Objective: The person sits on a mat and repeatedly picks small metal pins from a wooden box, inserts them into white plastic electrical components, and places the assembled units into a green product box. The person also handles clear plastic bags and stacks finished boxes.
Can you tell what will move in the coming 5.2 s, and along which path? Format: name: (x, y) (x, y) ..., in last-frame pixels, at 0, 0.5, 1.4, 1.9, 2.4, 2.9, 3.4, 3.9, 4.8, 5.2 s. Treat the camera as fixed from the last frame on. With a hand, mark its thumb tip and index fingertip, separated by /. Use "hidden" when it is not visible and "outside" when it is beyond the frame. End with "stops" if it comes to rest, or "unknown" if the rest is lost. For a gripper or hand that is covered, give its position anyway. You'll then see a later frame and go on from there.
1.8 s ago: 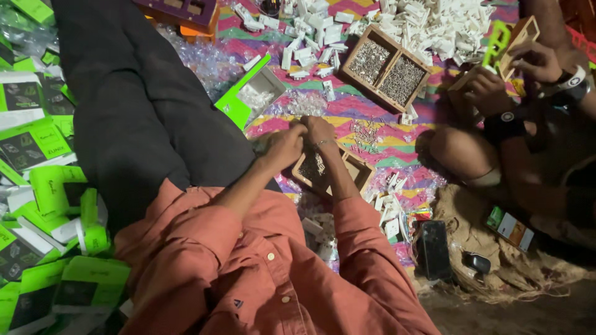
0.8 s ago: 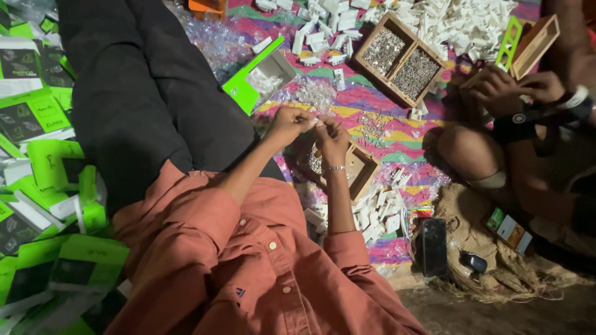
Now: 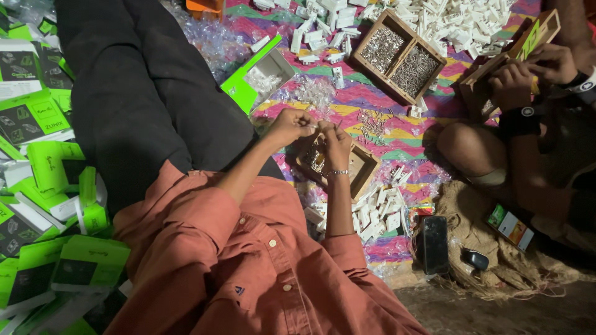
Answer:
small white plastic component: (316, 125) (319, 126) (314, 121) (314, 128) (315, 115) (314, 117) (309, 110) hidden hidden hidden
left hand: (313, 131)/(315, 124) (316, 132)/(320, 125) (309, 121)/(311, 116) (309, 122)/(313, 118) (314, 117)/(314, 120) (315, 117)/(311, 116) (306, 112)/(304, 109) (311, 113)/(310, 113) (311, 120)/(307, 121) (320, 151)/(321, 150)
right hand: (323, 127)/(320, 126) (322, 129)/(325, 127) (314, 134)/(319, 118) (314, 129)/(311, 122) (316, 127)/(318, 118) (317, 125)/(320, 117) (309, 116)/(310, 108) (342, 105)/(340, 98) (341, 88)/(351, 77) (357, 129)/(354, 129)

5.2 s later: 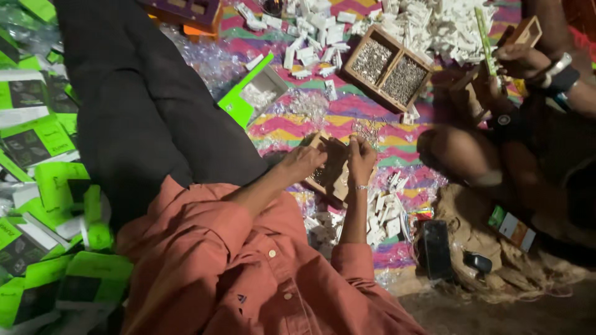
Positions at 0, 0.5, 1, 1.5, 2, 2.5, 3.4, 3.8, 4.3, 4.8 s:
small white plastic component: hidden hidden hidden hidden (308, 112) (309, 113) (324, 112) (311, 123) stops
left hand: (318, 162)/(318, 160) (313, 167)/(318, 166) (313, 169)/(315, 170) (314, 168)/(318, 166) (319, 166)/(318, 166) (309, 167)/(318, 164) (305, 140)/(299, 131) (308, 127)/(310, 123) stops
right hand: (352, 139)/(349, 138) (303, 134)/(307, 126) (319, 118)/(327, 113) (297, 119)/(303, 116) (300, 113)/(305, 109) (301, 113)/(307, 109) (324, 110)/(321, 105) (314, 123)/(312, 117) (312, 121)/(309, 126) (318, 117)/(315, 124)

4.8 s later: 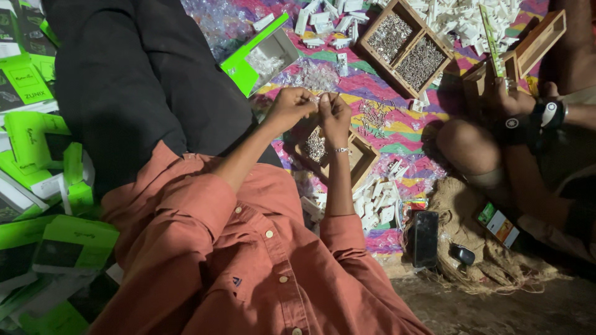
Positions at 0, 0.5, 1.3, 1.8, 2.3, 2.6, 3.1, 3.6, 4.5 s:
small white plastic component: (318, 99) (313, 99) (305, 91) (300, 70) (294, 76) (291, 80) (298, 83) hidden hidden
left hand: (314, 105)/(314, 102) (309, 98)/(312, 95) (299, 91)/(303, 86) (294, 72)/(296, 68) (304, 78)/(302, 77) (297, 83)/(294, 86) (299, 85)/(297, 90) (309, 111)/(308, 112) (307, 102)/(309, 99)
right hand: (325, 93)/(321, 100) (314, 112)/(316, 99) (308, 98)/(309, 85) (297, 67)/(299, 62) (371, 61)/(366, 67) (296, 74)/(293, 83) (301, 77)/(301, 80) (331, 52)/(338, 50) (329, 76)/(323, 80)

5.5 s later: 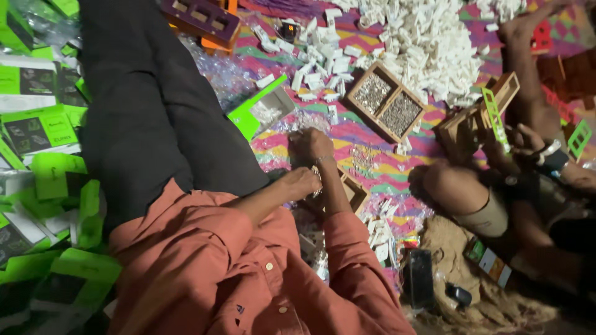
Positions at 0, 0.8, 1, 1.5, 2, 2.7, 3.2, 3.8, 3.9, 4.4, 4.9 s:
left hand: (306, 190)/(311, 189) (307, 187)/(310, 189) (311, 186)/(311, 189) (303, 189)/(306, 192) (298, 186)/(308, 183) (313, 181)/(308, 180) (310, 177)/(310, 177) (317, 169)/(308, 163) (318, 162)/(303, 143) (303, 131)/(303, 129) (279, 127)/(279, 126)
right hand: (292, 140)/(297, 139) (300, 137)/(300, 128) (300, 137)/(301, 128) (298, 135)/(301, 127) (298, 132)/(302, 126) (302, 130)/(306, 127) (300, 129)/(304, 127) (301, 136)/(307, 127) (301, 136)/(305, 127) (305, 136)/(309, 134) (303, 138)/(308, 129)

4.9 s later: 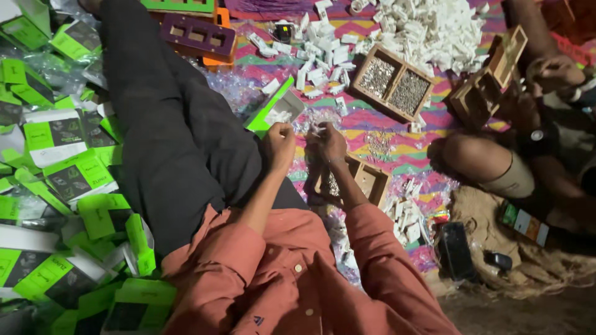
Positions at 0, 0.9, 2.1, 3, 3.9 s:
small white plastic component: (316, 129) (324, 145) stops
left hand: (291, 128)/(290, 128) (321, 146)/(322, 142) (320, 151)/(318, 152) (318, 149)/(320, 145) (316, 146)/(316, 148)
right hand: (316, 135)/(319, 124) (331, 140)/(330, 146) (322, 153)/(322, 154) (326, 144)/(322, 149) (319, 150)/(318, 152)

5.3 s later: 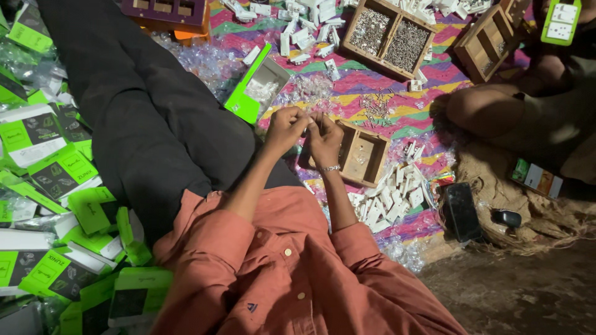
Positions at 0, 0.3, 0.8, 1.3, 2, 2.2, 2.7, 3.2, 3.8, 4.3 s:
small white plastic component: (311, 118) (312, 115) (307, 122) (307, 124) (333, 107) (310, 121) (302, 117) (291, 122) (288, 121) (285, 121)
left hand: (307, 119)/(304, 124) (303, 116)/(304, 114) (304, 120)/(307, 117) (305, 122)/(307, 117) (314, 139)/(323, 136) (305, 122)/(307, 118) (298, 113)/(302, 118) (290, 120)/(292, 120) (273, 116)/(274, 118) (284, 110)/(287, 113)
right hand: (310, 119)/(308, 117) (319, 114)/(314, 118) (309, 129)/(304, 112) (308, 130)/(300, 121) (335, 102)/(329, 100) (319, 119)/(316, 117) (302, 121)/(302, 119) (295, 125)/(296, 120) (281, 135)/(281, 131) (288, 127)/(289, 118)

